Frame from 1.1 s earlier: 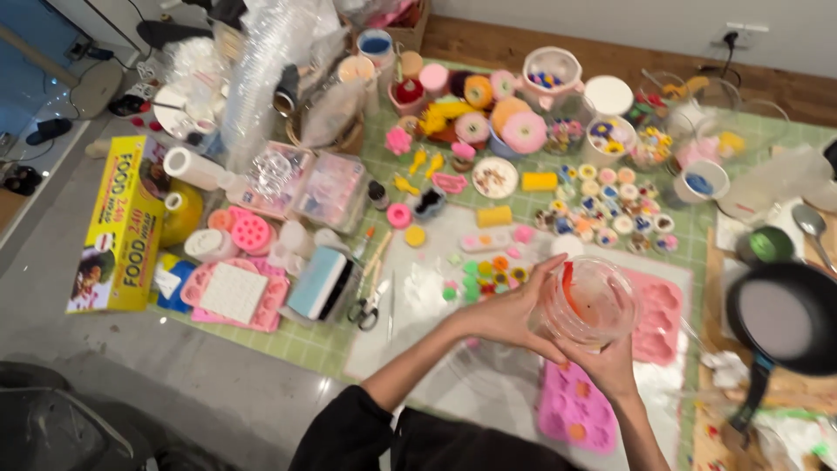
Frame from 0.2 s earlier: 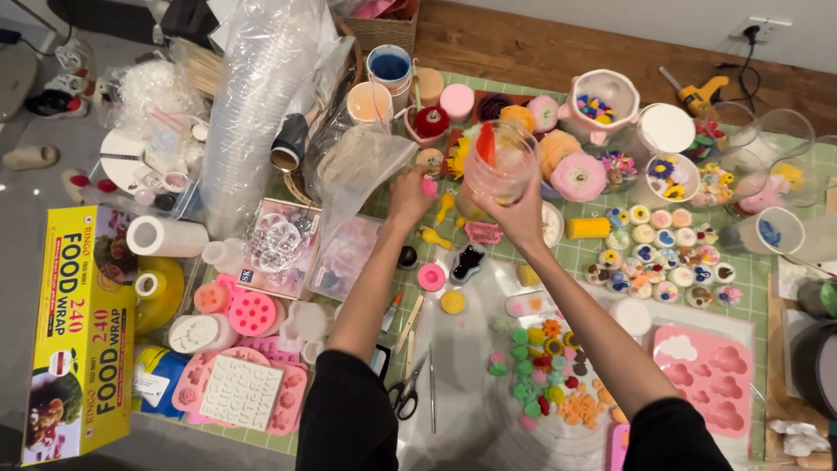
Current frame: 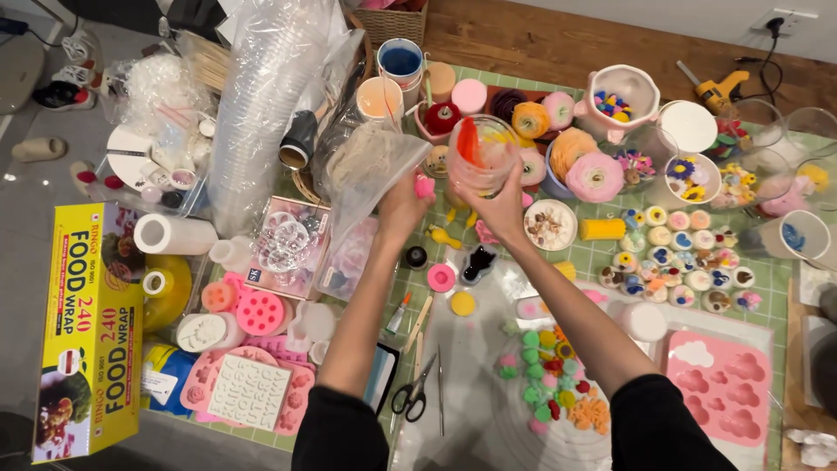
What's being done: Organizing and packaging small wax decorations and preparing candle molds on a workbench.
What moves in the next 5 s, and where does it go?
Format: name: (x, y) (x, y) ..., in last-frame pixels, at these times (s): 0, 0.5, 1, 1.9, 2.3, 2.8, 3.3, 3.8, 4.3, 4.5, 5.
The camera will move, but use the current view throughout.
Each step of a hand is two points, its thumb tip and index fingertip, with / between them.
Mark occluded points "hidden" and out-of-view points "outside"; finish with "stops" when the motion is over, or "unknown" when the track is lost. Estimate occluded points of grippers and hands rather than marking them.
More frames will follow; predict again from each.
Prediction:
clear plastic cup with red wax residue: (483, 154) (432, 176) (420, 165) (420, 165) (420, 165) (420, 165) (420, 165) (420, 165) (420, 165) (420, 165) hidden
small pink flower-shaped mold: (424, 187) (408, 218) (449, 232) (528, 232) (520, 232) stops
left hand: (434, 198)/(419, 168) (420, 231)/(403, 201) (457, 251)/(445, 209) (526, 246)/(530, 216) (611, 295)/(624, 269) outside/(771, 459) outside outside outside outside (780, 451)/(775, 436)
right hand: (457, 188)/(509, 142) (419, 209)/(462, 160) (479, 215)/(479, 194) (625, 406)/(614, 396) (686, 468)/(676, 455) outside outside outside outside outside outside

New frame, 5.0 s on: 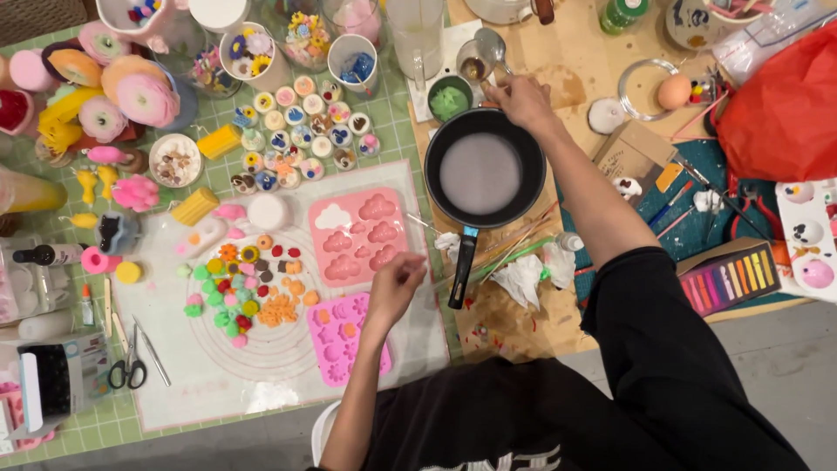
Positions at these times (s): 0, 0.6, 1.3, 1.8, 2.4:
small glass pouring cup with wooden handle: (476, 63) (463, 79) stops
small crumpled white tissue: (447, 242) (447, 242) (447, 242) (447, 242) (473, 280)
clear plastic pipette: (421, 222) hidden hidden (423, 296) (471, 316)
left hand: (423, 270)/(422, 259) (443, 267)/(447, 257) (432, 272)/(438, 264) (406, 311)/(410, 300) (461, 289)/(458, 275)
right hand: (491, 88)/(498, 87) (609, 273)/(602, 265) (468, 320)/(471, 296) (531, 305)/(557, 278) (522, 304)/(543, 278)

